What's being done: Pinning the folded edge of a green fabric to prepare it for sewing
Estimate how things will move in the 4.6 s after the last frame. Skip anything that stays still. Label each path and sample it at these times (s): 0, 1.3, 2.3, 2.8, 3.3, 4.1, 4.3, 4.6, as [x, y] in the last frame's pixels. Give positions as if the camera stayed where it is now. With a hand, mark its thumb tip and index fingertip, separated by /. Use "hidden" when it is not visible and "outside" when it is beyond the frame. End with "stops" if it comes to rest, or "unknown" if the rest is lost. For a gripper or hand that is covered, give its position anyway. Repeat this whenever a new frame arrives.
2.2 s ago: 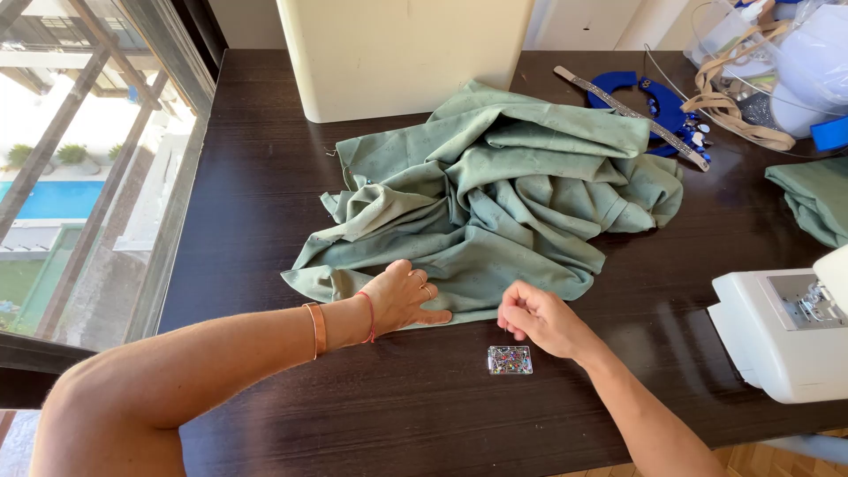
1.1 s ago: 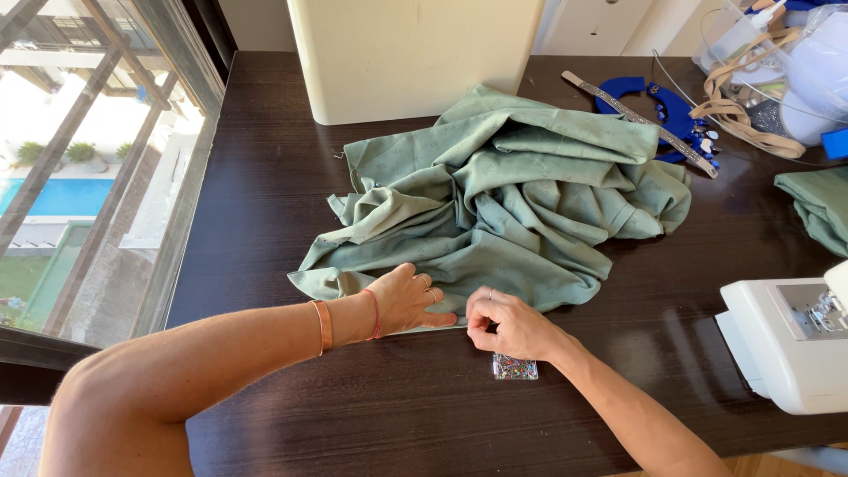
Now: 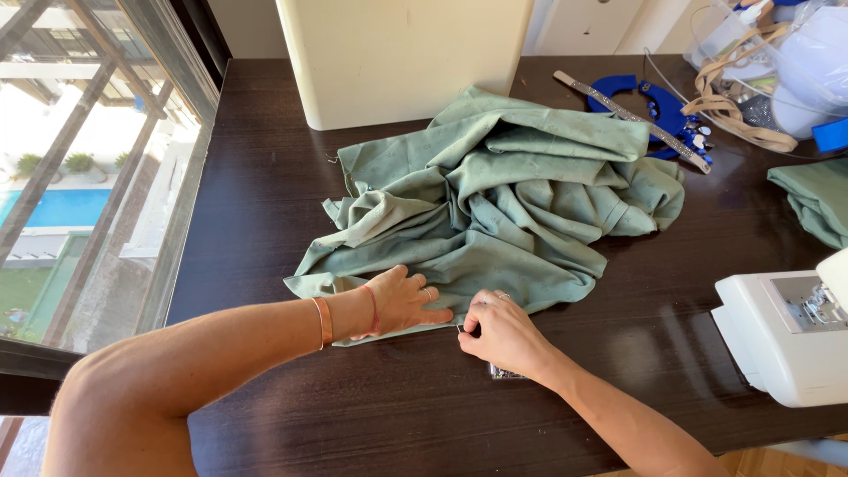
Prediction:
sewing pin: [458, 327] [464, 302] [464, 302] [464, 302] hidden hidden hidden hidden
left hand: [377, 316]/[449, 318] [348, 341]/[436, 317] [386, 336]/[424, 324] [387, 332]/[433, 313] [401, 328]/[442, 296] [428, 318]/[462, 280] [428, 319]/[457, 284] [428, 318]/[455, 284]
right hand: [465, 339]/[475, 337] [460, 327]/[471, 328] [504, 289]/[500, 292] [514, 368]/[510, 366] [510, 352]/[524, 359] [518, 351]/[528, 352] [520, 353]/[529, 354] [517, 340]/[499, 334]

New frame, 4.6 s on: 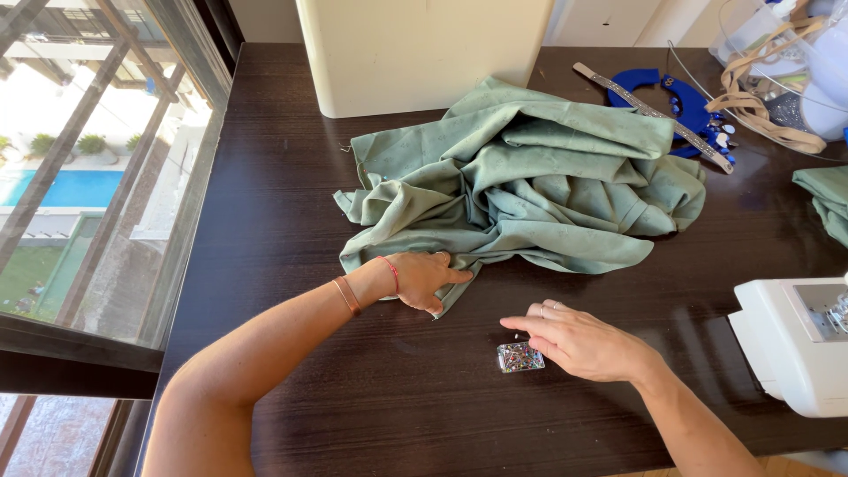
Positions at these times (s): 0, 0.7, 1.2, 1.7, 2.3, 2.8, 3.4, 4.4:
sewing pin: [518, 337] [453, 293] [447, 307] [451, 315] [443, 315] [438, 317] hidden [305, 315]
left hand: [439, 312]/[466, 279] [438, 314]/[463, 281] [439, 315]/[467, 279] [437, 313]/[426, 317] [441, 317]/[428, 314] [436, 313]/[416, 325] [397, 312]/[397, 314] [417, 299]/[415, 302]
right hand: [530, 338]/[512, 331] [457, 298]/[458, 291] [449, 310]/[451, 304] [454, 324]/[466, 320] [447, 320]/[456, 323] [441, 325]/[449, 326] [456, 310]/[462, 296] [592, 279]/[570, 270]

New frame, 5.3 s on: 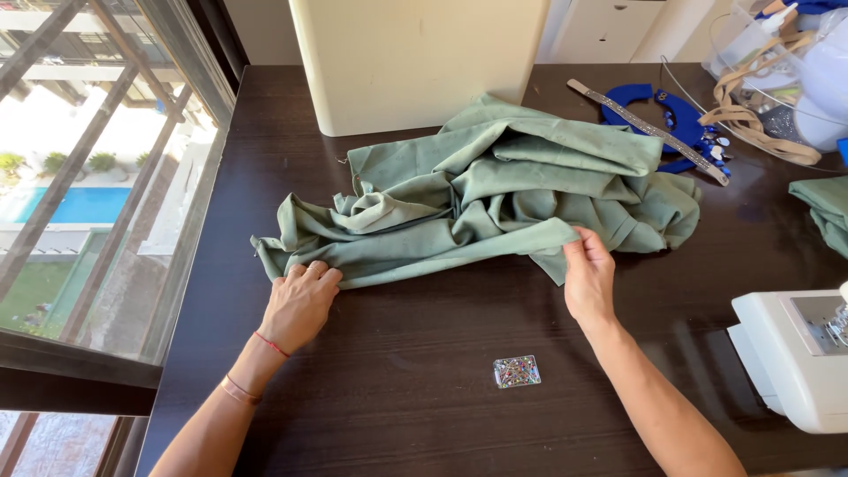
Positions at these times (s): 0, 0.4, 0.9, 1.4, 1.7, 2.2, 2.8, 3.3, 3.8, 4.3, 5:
green fabric: [493, 205] [492, 212] [490, 220] stops
left hand: [334, 290]/[330, 289] [325, 290]/[321, 292] [336, 318]/[325, 311] [340, 327]/[331, 322] [338, 327]/[329, 326] [333, 334]/[324, 332] [333, 334]/[322, 333] [334, 335]/[323, 331] [334, 331]/[324, 331] [337, 327]/[323, 332] [409, 339]/[411, 322]
right hand: [569, 235]/[561, 236] [535, 284]/[552, 282] [526, 328]/[524, 286] [496, 318]/[495, 316] [496, 317]/[499, 316] [496, 337]/[497, 322] [493, 323]/[495, 316] [493, 333]/[495, 321] [490, 323]/[502, 326] [489, 313]/[507, 317] [489, 319]/[506, 320]

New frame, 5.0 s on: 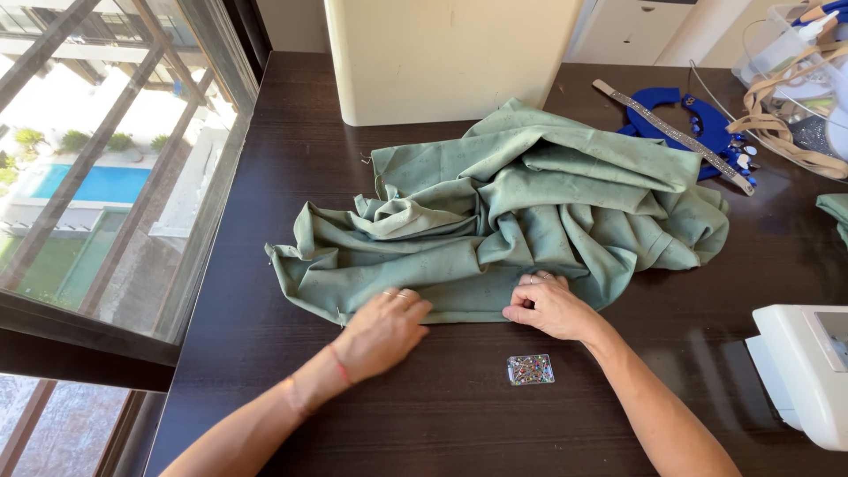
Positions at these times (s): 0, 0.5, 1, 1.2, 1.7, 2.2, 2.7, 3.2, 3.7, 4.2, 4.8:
left hand: [424, 331]/[427, 314] [438, 319]/[432, 320] [411, 313]/[397, 314] [398, 308]/[388, 312] [365, 302]/[373, 296] [359, 302]/[368, 296] [345, 299]/[327, 289] [345, 300]/[327, 284] [491, 332]/[497, 318] [487, 333]/[489, 327] [487, 324]/[491, 311]
right hand: [505, 315]/[522, 317] [506, 317]/[522, 320] [508, 319]/[523, 320] [507, 318]/[523, 320] [507, 311]/[525, 317] [501, 308]/[523, 315] [503, 309]/[523, 314] [509, 313]/[529, 316] [507, 313]/[526, 316] [530, 372]/[530, 367] [516, 367]/[519, 364]

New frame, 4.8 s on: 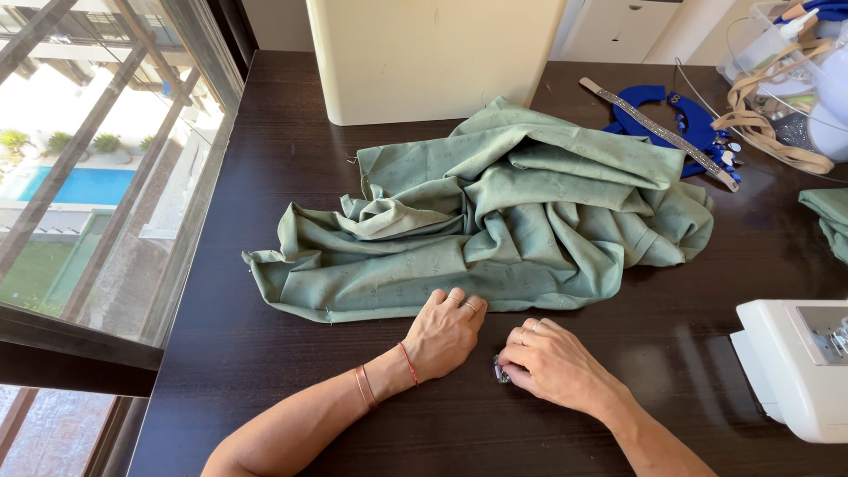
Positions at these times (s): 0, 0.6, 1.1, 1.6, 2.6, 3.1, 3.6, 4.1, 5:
sewing pin: hidden [492, 291] [486, 299] [490, 316] [413, 297] [373, 287] stops
left hand: [474, 323]/[479, 309] [476, 329]/[482, 308] [473, 333]/[478, 310] [472, 331]/[477, 307] [480, 342]/[478, 305] [384, 311]/[386, 282] [363, 290]/[360, 272] [356, 302]/[354, 282] [378, 318]/[371, 309]
right hand: [503, 364]/[507, 362] [503, 290]/[504, 288] [500, 299]/[505, 297] [497, 313]/[508, 313] [504, 320]/[502, 283] [549, 290]/[547, 267] [536, 268]/[536, 267] [498, 309]/[507, 289] [500, 337]/[506, 322]

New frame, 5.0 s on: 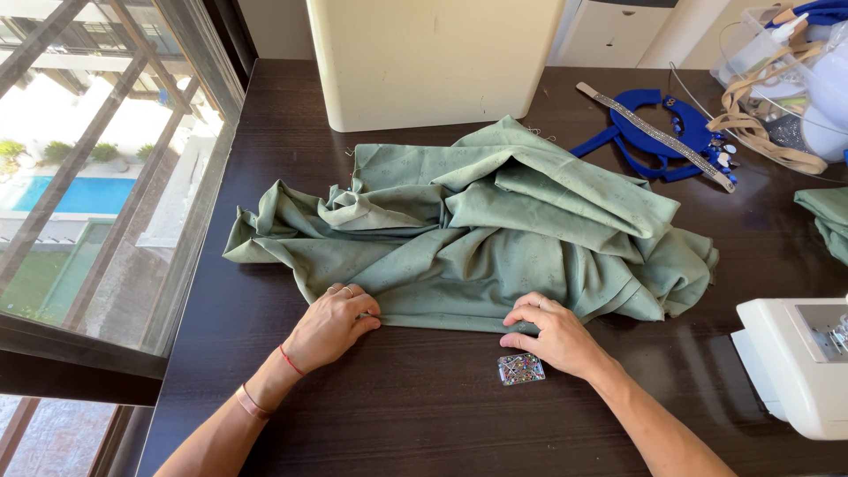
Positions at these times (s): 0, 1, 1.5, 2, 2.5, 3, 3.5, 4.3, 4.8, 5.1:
left hand: [382, 323]/[375, 314] [382, 321]/[371, 323] [377, 317]/[365, 321] [376, 317]/[364, 321] [377, 320]/[367, 321] [382, 323]/[366, 323] [493, 337]/[488, 333] [480, 345]/[489, 328] stops
right hand: [504, 340]/[509, 326] [505, 329]/[510, 333] [502, 333]/[504, 325] [504, 332]/[501, 324] [500, 322]/[514, 331] [498, 327]/[522, 329] [499, 328]/[519, 329] [526, 374]/[532, 367] [528, 360]/[530, 361] [529, 355]/[531, 360]

